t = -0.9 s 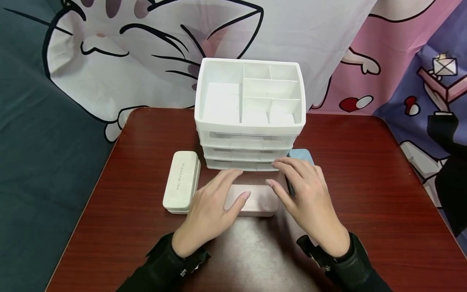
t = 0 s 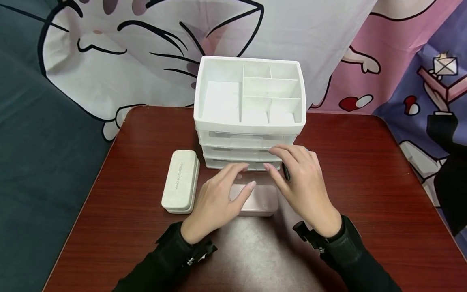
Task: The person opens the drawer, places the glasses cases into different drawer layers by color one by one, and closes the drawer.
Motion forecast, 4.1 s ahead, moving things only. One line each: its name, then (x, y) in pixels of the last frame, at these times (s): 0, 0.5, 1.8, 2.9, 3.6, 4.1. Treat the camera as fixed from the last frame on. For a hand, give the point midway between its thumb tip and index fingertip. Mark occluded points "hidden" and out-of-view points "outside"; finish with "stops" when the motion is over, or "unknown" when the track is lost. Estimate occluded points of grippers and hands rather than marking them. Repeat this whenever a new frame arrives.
left hand: (246, 175) (247, 168) (244, 152) (243, 144) stops
right hand: (262, 159) (262, 152) (264, 147) (275, 136) (278, 124) (277, 123)

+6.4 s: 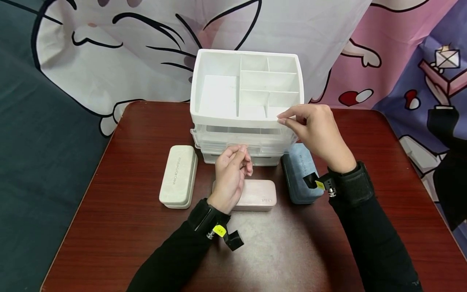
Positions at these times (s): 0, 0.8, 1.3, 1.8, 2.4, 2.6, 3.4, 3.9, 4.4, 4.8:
clear plastic drawer: (244, 138) (244, 140) (243, 142) (243, 144) (243, 146) (243, 146) (244, 148) (244, 150) stops
left hand: (241, 147) (239, 153) (240, 155) (239, 159) (238, 163) (238, 164) (238, 168) (238, 170) (240, 172) (239, 175)

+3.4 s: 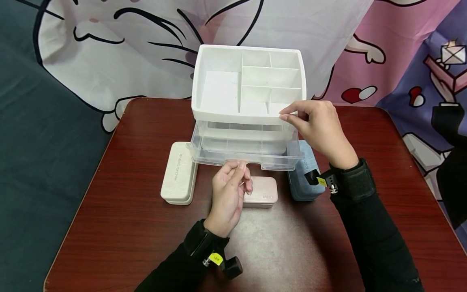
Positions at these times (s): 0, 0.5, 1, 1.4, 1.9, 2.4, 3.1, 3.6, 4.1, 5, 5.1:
clear plastic drawer: (245, 145) (246, 147) (246, 148) (246, 149) (246, 151) (246, 152) stops
left hand: (240, 165) (239, 167) (241, 169) (241, 172) (240, 176) (240, 178) (240, 181) (241, 183) (241, 185) stops

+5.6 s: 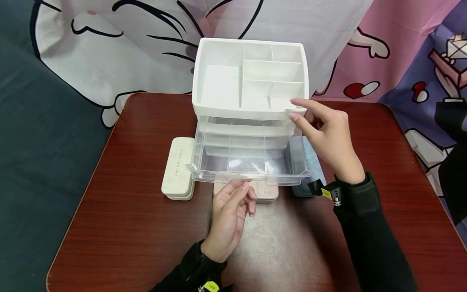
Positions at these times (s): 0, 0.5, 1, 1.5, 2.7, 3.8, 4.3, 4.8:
left hand: (244, 185) (235, 185) (218, 184) (212, 183) (208, 178) (215, 183) (219, 183) (220, 185)
right hand: (287, 109) (303, 125) (303, 144) (313, 154) (272, 182) (262, 187) stops

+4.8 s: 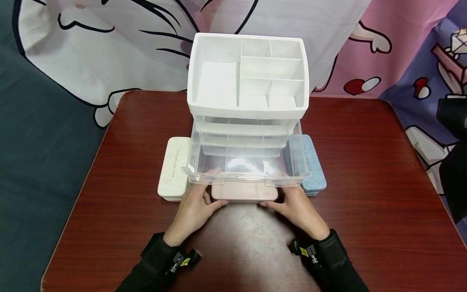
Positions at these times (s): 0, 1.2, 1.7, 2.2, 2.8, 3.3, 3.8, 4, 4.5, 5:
pink glasses case: (244, 187) (244, 204) (244, 213) (247, 220) (252, 226) (253, 221) (254, 208) (254, 202) (258, 191) (258, 183)
left hand: (218, 186) (216, 204) (216, 215) (217, 222) (217, 226) (216, 221) (214, 211) (213, 201) (215, 191) (216, 183)
right hand: (259, 190) (260, 207) (261, 216) (265, 223) (275, 227) (277, 220) (280, 206) (281, 197) (285, 185) (285, 178)

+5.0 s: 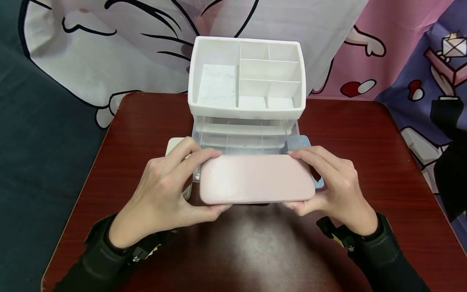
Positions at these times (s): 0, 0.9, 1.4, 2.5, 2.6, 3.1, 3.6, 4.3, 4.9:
pink glasses case: (257, 178) (253, 158) (249, 147) stops
left hand: (217, 180) (215, 161) (212, 151) (208, 151) (208, 151) (211, 147) (213, 150) (216, 154) (226, 156)
right hand: (283, 175) (277, 159) (270, 148) (267, 151) (268, 151) (268, 152) (268, 153) (261, 155) (257, 177)

